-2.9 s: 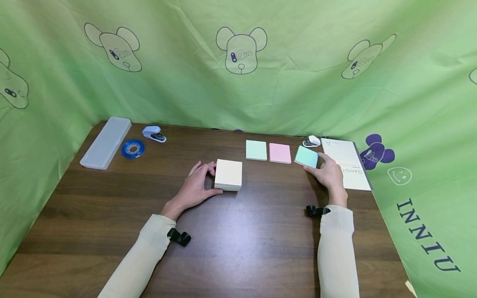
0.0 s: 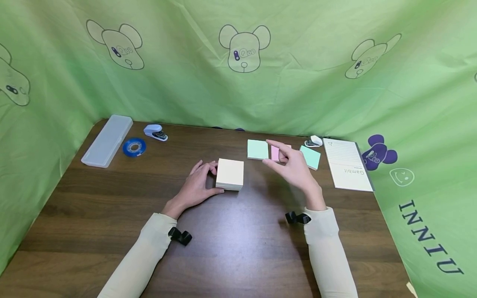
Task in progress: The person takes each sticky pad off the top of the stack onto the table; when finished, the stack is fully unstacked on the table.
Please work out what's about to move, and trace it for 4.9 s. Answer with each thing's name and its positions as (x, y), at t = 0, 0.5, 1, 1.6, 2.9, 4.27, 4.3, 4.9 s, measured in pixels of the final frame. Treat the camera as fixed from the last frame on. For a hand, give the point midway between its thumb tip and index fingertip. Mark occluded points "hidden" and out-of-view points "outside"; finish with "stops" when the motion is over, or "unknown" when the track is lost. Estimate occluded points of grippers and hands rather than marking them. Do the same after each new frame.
yellow sticky pad: (230, 171) (230, 171) (230, 171) (230, 171) (231, 171) (262, 163) (262, 164) (262, 168)
right hand: (269, 151) (253, 158) (239, 168) (234, 172) (235, 173) (267, 166) stops

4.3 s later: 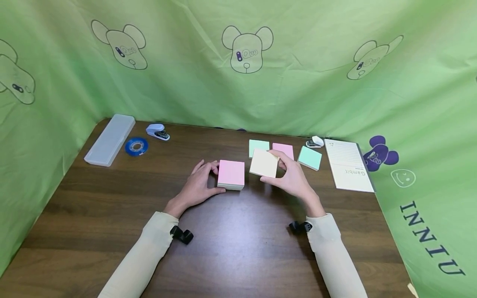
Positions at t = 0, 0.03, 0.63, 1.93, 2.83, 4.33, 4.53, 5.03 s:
right hand: (268, 166) (269, 167) (269, 170) (266, 174) (266, 173) (265, 165) (262, 164) (251, 168)

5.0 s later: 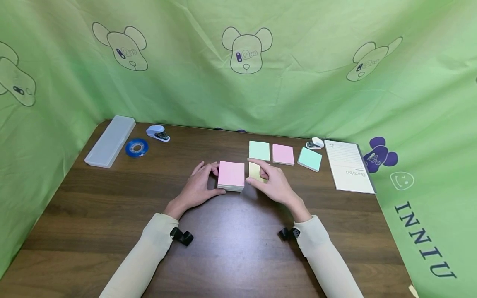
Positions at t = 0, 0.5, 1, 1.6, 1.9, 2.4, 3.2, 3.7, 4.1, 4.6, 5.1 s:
pink sticky pad: (231, 174) (231, 174) (231, 174) (231, 174) (232, 173) (235, 172) (247, 170) (262, 173) (274, 175) (286, 178) (286, 178)
right hand: (251, 170) (244, 173) (240, 174) (239, 176) (239, 176) (240, 176) (254, 174) (270, 176) (282, 179) (295, 180) (294, 180)

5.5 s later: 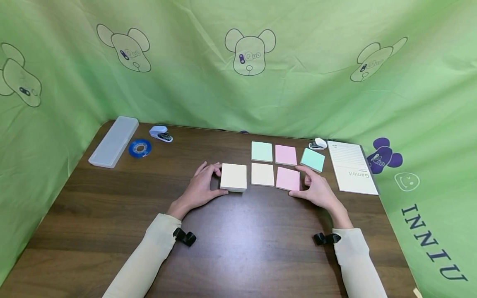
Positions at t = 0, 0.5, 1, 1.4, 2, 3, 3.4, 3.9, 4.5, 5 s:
right hand: (297, 181) (298, 180) (296, 178) (296, 179) (297, 179) (288, 176) (278, 178) (263, 179) (249, 177) (243, 174)

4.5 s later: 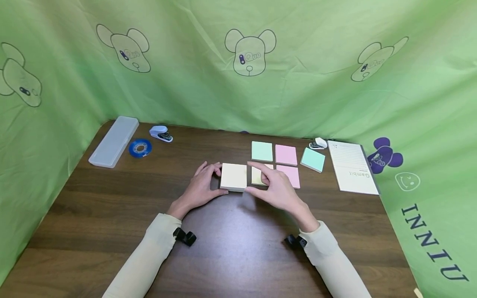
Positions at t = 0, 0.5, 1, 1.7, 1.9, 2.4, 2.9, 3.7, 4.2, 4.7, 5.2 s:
yellow sticky pad: (234, 175) (234, 175) (234, 175) (234, 175) (234, 175) (235, 176) (237, 176) (239, 175) (244, 176) (261, 176) (279, 178)
right hand: (249, 177) (243, 175) (239, 176) (240, 178) (240, 178) (241, 179) (241, 180) (244, 179) (250, 178) (266, 179) (284, 181)

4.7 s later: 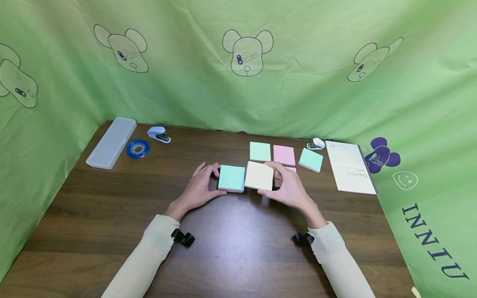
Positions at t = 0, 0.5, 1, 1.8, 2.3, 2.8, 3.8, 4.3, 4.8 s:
yellow sticky pad: (259, 176) (277, 178) (295, 178) (315, 180) stops
right hand: (265, 179) (282, 181) (301, 181) (323, 184) (322, 186) (321, 187) (321, 187) (316, 185) (308, 183)

